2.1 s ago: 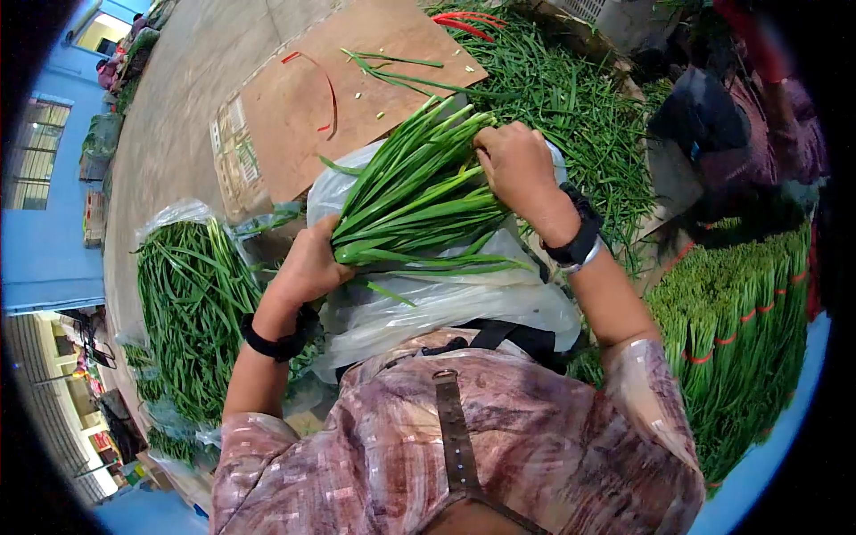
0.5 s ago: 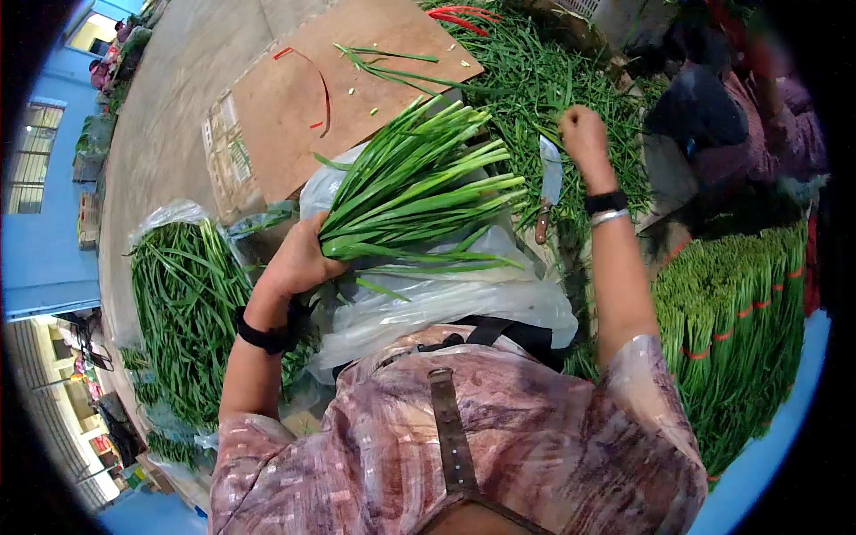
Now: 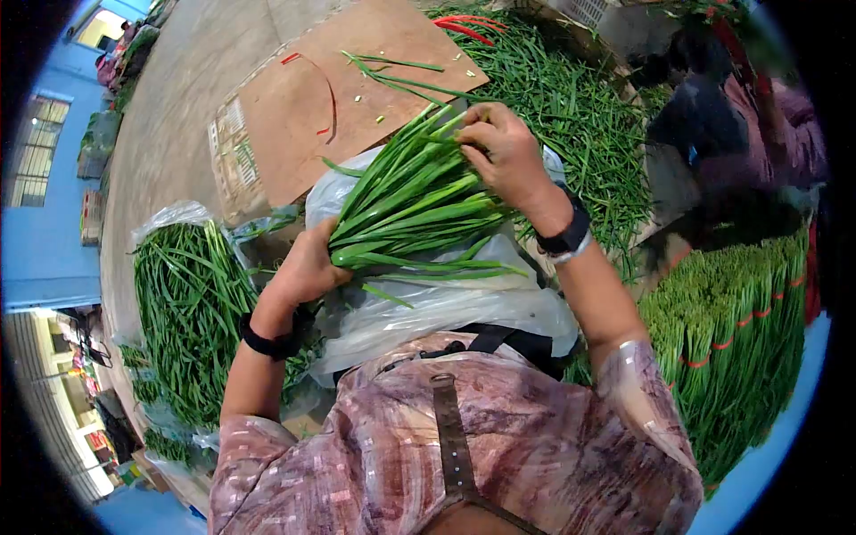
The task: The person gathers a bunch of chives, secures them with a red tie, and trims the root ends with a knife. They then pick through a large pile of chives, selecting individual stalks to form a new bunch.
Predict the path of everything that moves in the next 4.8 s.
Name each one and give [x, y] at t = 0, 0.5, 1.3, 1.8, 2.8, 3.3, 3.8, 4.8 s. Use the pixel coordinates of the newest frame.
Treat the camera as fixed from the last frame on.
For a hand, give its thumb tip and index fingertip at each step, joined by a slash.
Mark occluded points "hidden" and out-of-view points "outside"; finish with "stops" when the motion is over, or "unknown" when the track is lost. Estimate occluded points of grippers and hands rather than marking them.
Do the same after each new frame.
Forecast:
bunch of green chives: [404, 198] [404, 199] [391, 203] [398, 203] [405, 208] [403, 205] [401, 212] [377, 231]
left hand: [352, 264]/[352, 228] [350, 264]/[350, 229] [328, 232]/[321, 187] [326, 227]/[330, 190] [341, 226]/[336, 194] [334, 227]/[333, 196] [332, 228]/[337, 194] [335, 234]/[342, 205]
right hand: [472, 145]/[470, 132] [571, 138]/[581, 136] [517, 248]/[510, 230] [484, 199]/[482, 217] [506, 182]/[494, 181] [633, 168]/[623, 164] [499, 196]/[481, 182] [390, 234]/[407, 224]

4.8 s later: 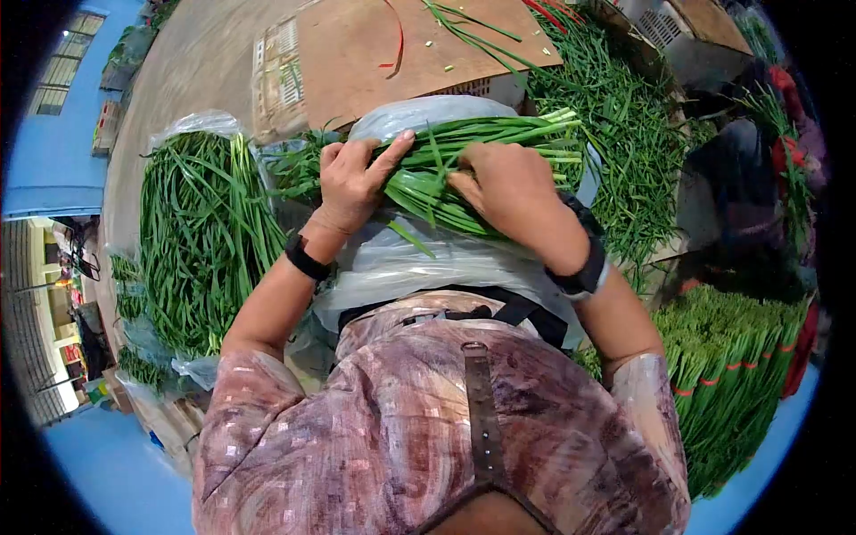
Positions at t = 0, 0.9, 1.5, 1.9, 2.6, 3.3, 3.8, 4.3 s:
bunch of green chives: [439, 171] [459, 166] [451, 158] [456, 161] [453, 181] [447, 195] [450, 199] [450, 204]
left hand: [389, 165]/[409, 135] [381, 160]/[397, 126] [384, 157]/[375, 116] [387, 160]/[396, 127] [387, 161]/[398, 129] [384, 161]/[391, 133] [381, 163]/[391, 134] [386, 167]/[396, 141]
right hand: [454, 176]/[472, 171] [641, 173]/[643, 169] [546, 179]/[548, 183] [648, 200]/[654, 202] [537, 236]/[535, 200] [534, 269]/[516, 252] [540, 224]/[540, 196] [519, 249]/[514, 244]

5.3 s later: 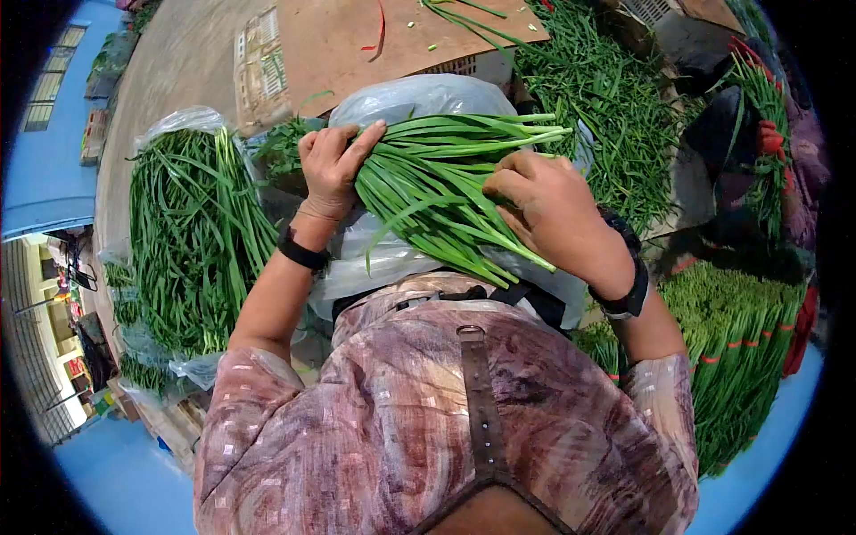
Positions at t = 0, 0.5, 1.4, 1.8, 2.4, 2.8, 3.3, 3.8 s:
left hand: [372, 151]/[382, 123] [373, 149]/[384, 126] [374, 145]/[385, 117] [375, 143]/[386, 115] [375, 144]/[387, 116] [377, 145]/[385, 118] [368, 149]/[381, 121] [366, 151]/[365, 120]
right hand: [509, 208]/[498, 189] [507, 199]/[490, 186] [557, 191]/[526, 129] [538, 186]/[531, 118] [535, 200]/[533, 117] [549, 167]/[549, 120] [665, 206]/[666, 181] [513, 290]/[497, 273]

